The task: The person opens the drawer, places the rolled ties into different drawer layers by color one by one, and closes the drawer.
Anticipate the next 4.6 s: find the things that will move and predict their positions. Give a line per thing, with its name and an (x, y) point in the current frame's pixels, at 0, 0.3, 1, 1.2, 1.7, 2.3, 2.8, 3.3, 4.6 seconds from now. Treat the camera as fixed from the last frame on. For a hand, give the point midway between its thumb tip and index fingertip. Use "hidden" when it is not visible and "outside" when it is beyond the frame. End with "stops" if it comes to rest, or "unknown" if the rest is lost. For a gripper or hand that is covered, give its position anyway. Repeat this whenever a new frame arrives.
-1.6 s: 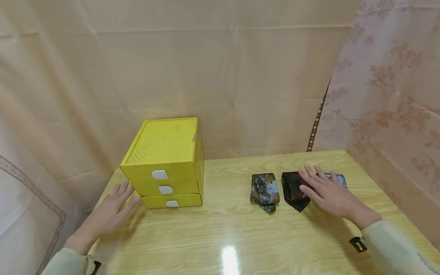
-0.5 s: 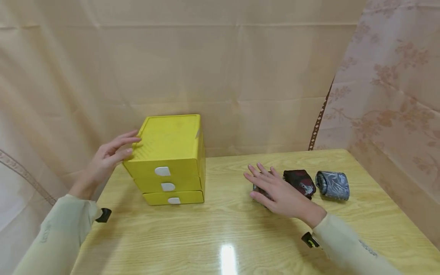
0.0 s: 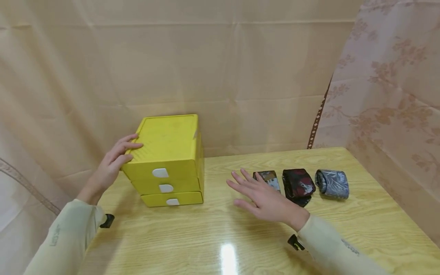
yellow drawer with white handle: (159, 170) (159, 170) (159, 170) (159, 170) (159, 170) (160, 170) (160, 169) (158, 173) (152, 200)
right hand: (232, 192) (224, 191) (188, 189) (174, 188) (164, 197) (158, 176) (156, 173) (154, 176) (148, 210)

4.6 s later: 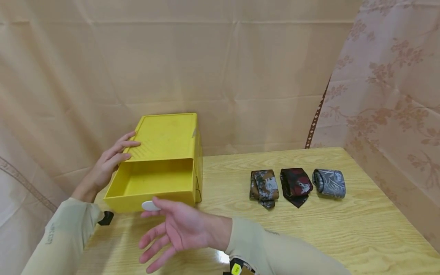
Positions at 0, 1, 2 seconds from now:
right hand: (147, 208) (148, 214) (225, 201)

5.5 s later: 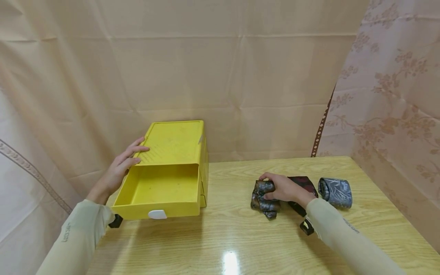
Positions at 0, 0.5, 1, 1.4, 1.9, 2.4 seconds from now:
rolled brown and blue floral tie: (265, 197) (264, 199) (263, 198) (260, 192) (252, 181) (234, 172)
right hand: (262, 189) (259, 189) (259, 188) (256, 180) (251, 168) (234, 158)

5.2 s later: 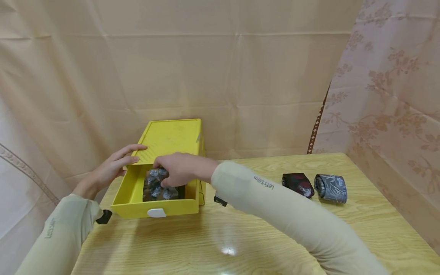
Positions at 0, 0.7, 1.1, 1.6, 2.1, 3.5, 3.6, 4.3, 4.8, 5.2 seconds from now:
yellow drawer with white handle: (156, 205) (156, 205) (156, 205) (156, 205) (156, 205) (155, 203) (155, 203) (156, 195) (161, 183) (162, 175)
rolled brown and blue floral tie: (162, 186) (165, 186) (164, 185) (166, 185) (172, 176) (172, 176) (172, 176) (172, 176) (172, 176) hidden
right hand: (158, 176) (163, 180) (171, 191) (171, 192) (164, 206) (153, 214) (153, 214) (152, 204) (157, 190) (160, 180)

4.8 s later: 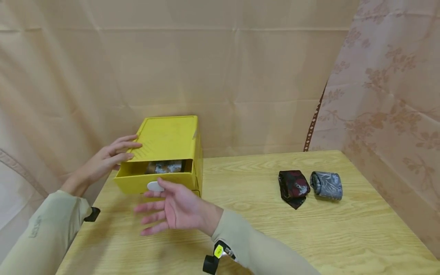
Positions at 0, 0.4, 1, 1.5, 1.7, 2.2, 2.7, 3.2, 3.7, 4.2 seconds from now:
yellow drawer with white handle: (155, 181) (157, 173) (159, 168) stops
yellow drawer with white handle: (147, 184) (147, 184) (147, 184) (147, 184) (147, 184) (147, 184) (147, 184) (147, 184) (165, 184) (165, 184)
right hand: (152, 187) (154, 177) (157, 171) (156, 171) (156, 171) (157, 180) (167, 192) (165, 192) (164, 187) (163, 188)

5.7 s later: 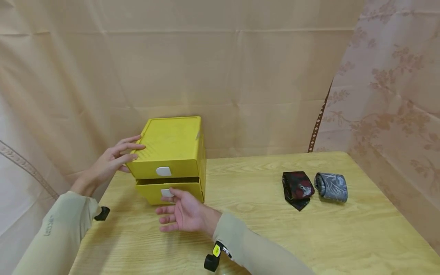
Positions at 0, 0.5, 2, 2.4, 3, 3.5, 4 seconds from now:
yellow drawer with white handle: (167, 191) (167, 194) (163, 208) (162, 213) stops
right hand: (164, 194) (164, 199) (160, 218) (159, 224) (160, 227) (184, 251) (238, 201)

